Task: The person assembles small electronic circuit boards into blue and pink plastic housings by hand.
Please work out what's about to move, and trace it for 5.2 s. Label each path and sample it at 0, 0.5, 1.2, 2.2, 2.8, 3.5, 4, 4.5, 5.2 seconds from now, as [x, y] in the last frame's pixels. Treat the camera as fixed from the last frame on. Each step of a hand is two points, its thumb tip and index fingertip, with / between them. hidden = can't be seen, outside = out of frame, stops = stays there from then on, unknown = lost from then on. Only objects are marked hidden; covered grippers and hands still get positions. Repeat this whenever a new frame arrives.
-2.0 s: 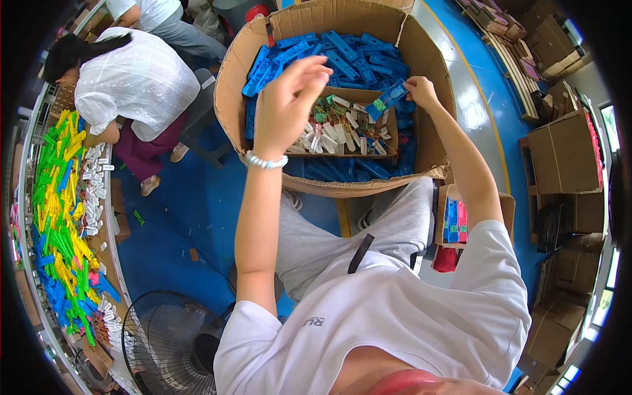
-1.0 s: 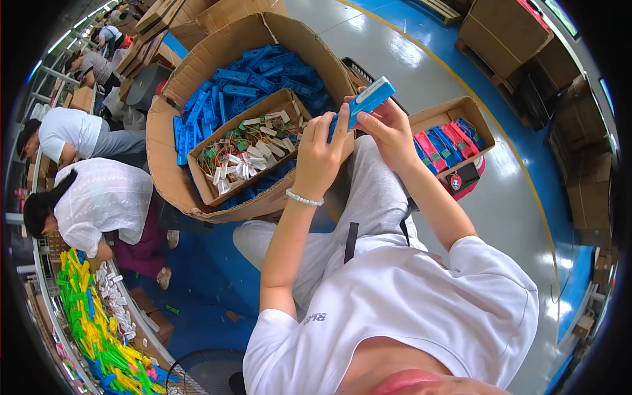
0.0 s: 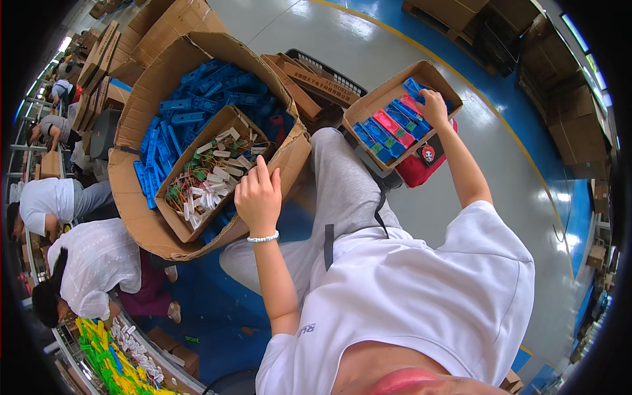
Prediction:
blue plastic housing with circuit board: [415, 91] [446, 86] [431, 102] [405, 97] [378, 138] hidden hidden hidden hidden
blue plastic housing: hidden hidden hidden hidden hidden hidden [234, 72] [152, 145] [160, 143]
left hand: [275, 169]/[260, 157] [272, 170]/[257, 160] [274, 169]/[259, 159] [277, 169]/[262, 159] [259, 183]/[247, 171] [238, 207]/[227, 198] [226, 185]/[220, 178] [170, 141]/[174, 143] [180, 145]/[179, 148]
right hand: [417, 103]/[420, 94] [442, 94]/[452, 84] [436, 106]/[437, 99] [407, 110]/[410, 94] [377, 134]/[374, 119] [253, 101]/[252, 98] [230, 51]/[226, 50] [199, 102]/[191, 98] [243, 143]/[242, 138]

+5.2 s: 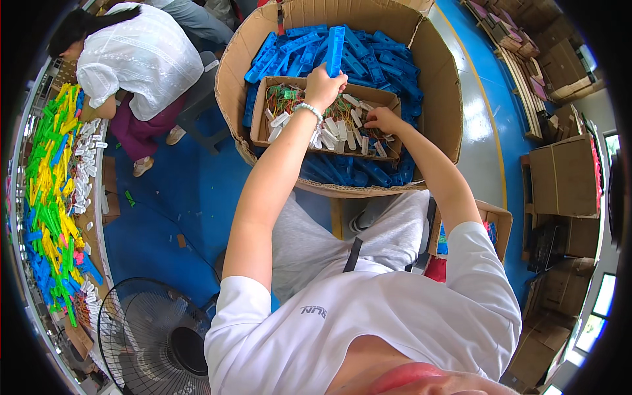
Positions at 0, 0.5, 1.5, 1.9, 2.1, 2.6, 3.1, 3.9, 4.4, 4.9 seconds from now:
blue plastic housing: [335, 54] [336, 53] [338, 49] [322, 43] [318, 40] [346, 49] [352, 47] [331, 39] [336, 49] [327, 44]
green circuit board with wires: [365, 123] [370, 80] [368, 73] [363, 67] [355, 62] [345, 65] [350, 64] [335, 50] [337, 62] [332, 59]
left hand: [346, 76]/[342, 77] [354, 72]/[349, 72] [367, 76]/[365, 67] [354, 67]/[348, 62] [349, 63]/[340, 57] [330, 47]/[340, 42] [342, 53]/[343, 39] [324, 42]/[322, 27] [332, 52]/[327, 37] [325, 49]/[318, 33]
right hand: [366, 126]/[368, 121] [379, 76]/[380, 71] [373, 74]/[370, 67] [374, 62]/[369, 61] [365, 59]/[363, 58] [357, 62]/[356, 60] [360, 60]/[362, 57] [355, 103]/[350, 89] [376, 84]/[374, 72] [374, 95]/[370, 79]

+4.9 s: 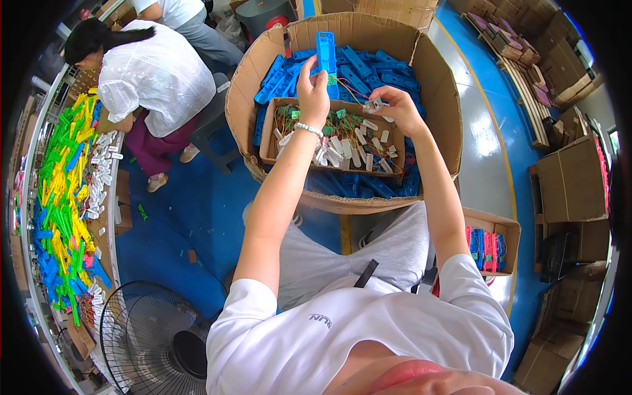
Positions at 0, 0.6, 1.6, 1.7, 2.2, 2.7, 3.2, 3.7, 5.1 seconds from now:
blue plastic housing: [327, 65] [336, 62] [366, 102] [364, 103] [366, 97] [373, 105] [366, 95] [387, 95] [468, 235]
green circuit board with wires: [332, 79] [338, 78] [364, 116] [362, 117] [361, 112] [365, 121] [359, 114] [377, 115] hidden
left hand: [324, 70]/[318, 55] [331, 70]/[323, 51] [363, 96]/[373, 79] [365, 99]/[371, 78] [364, 83]/[376, 79] [365, 86]/[381, 110] [358, 84]/[352, 88] [366, 98]/[363, 88] [323, 181]/[315, 175]
right hand: [373, 112]/[369, 97] [379, 95]/[380, 88] [388, 77]/[389, 69] [384, 77]/[383, 69] [384, 76]/[385, 59] [371, 85]/[365, 78] [372, 87]/[363, 82] [393, 95]/[398, 93] [439, 107]/[438, 104]

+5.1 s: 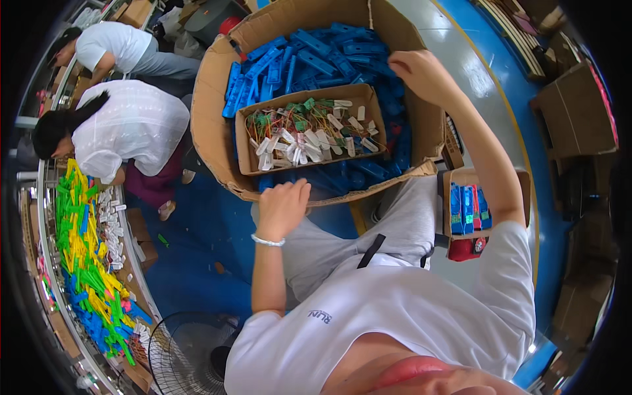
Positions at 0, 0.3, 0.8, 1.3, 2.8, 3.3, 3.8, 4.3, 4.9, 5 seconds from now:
blue plastic housing: hidden hidden [345, 43] [240, 116] [259, 87] [262, 74] [272, 78] [274, 79] [287, 82] [291, 80]
green circuit board with wires: hidden hidden hidden hidden [299, 76] [304, 74] [316, 78] [311, 86] [303, 100] [301, 96]
left hand: [303, 186]/[296, 180] [307, 184]/[303, 178] [307, 169]/[302, 162] [251, 107]/[252, 108] [289, 92]/[276, 84] [294, 81]/[278, 69] [303, 84]/[283, 69] [297, 87]/[286, 80] [274, 79]/[286, 70] [278, 78]/[285, 67]
right hand: [406, 73]/[405, 69] [340, 73]/[352, 64] [366, 37]/[357, 30] [299, 71]/[285, 62] [310, 75]/[303, 67] [316, 72]/[311, 68] [329, 75]/[325, 73] [323, 75]/[316, 74] [310, 91]/[309, 90] [308, 90]/[308, 87]

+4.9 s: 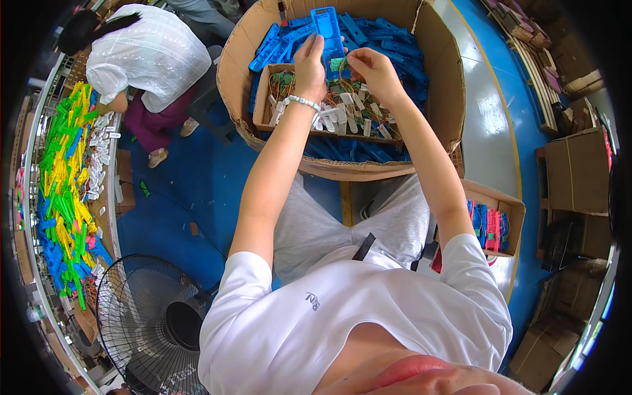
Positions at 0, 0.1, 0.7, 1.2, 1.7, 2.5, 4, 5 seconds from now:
blue plastic housing: [330, 43] [333, 43] [340, 40] [343, 41] [327, 39] [356, 62] [343, 59] [326, 49]
green circuit board with wires: [338, 65] [337, 62] [341, 59] [343, 59] [330, 48] [354, 74] [336, 72] [327, 63]
left hand: [320, 36]/[332, 33] [323, 37]/[332, 30] [332, 50]/[332, 34] [334, 51]/[334, 33] [318, 43]/[317, 25] [353, 57]/[357, 45] [338, 48]/[351, 55] [310, 38]/[329, 40]
right hand: [348, 59]/[345, 59] [346, 57]/[345, 56] [352, 53]/[350, 54] [353, 53]/[352, 52] [350, 57]/[347, 54] [377, 39]/[377, 32] [352, 54]/[346, 44] [343, 69]/[338, 61]

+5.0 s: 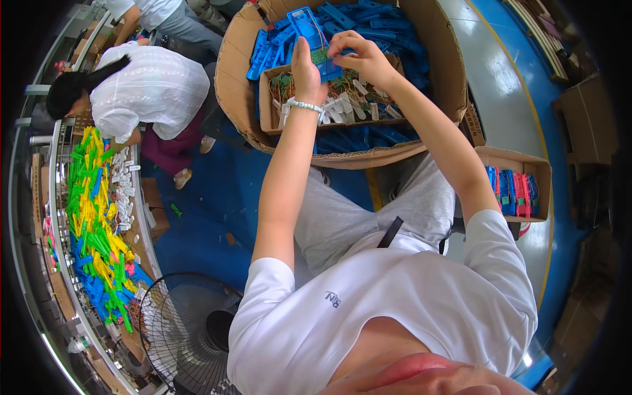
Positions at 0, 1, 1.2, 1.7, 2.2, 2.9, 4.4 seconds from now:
blue plastic housing: [314, 44] [328, 45] [322, 47] [340, 65] [343, 65] [367, 84] [488, 191]
green circuit board with wires: [319, 57] hidden hidden [348, 83] [350, 83] hidden [488, 199]
left hand: [295, 38]/[316, 35] [327, 42]/[331, 33] [319, 43]/[320, 35] [307, 40]/[314, 33] [312, 39]/[319, 32] [364, 88]/[362, 66] [398, 144]/[398, 129]
right hand: [335, 60]/[329, 53] [340, 55]/[333, 38] [331, 58]/[322, 40] [343, 55]/[333, 47] [343, 51]/[337, 40] [374, 94]/[360, 61] [497, 192]/[500, 188]

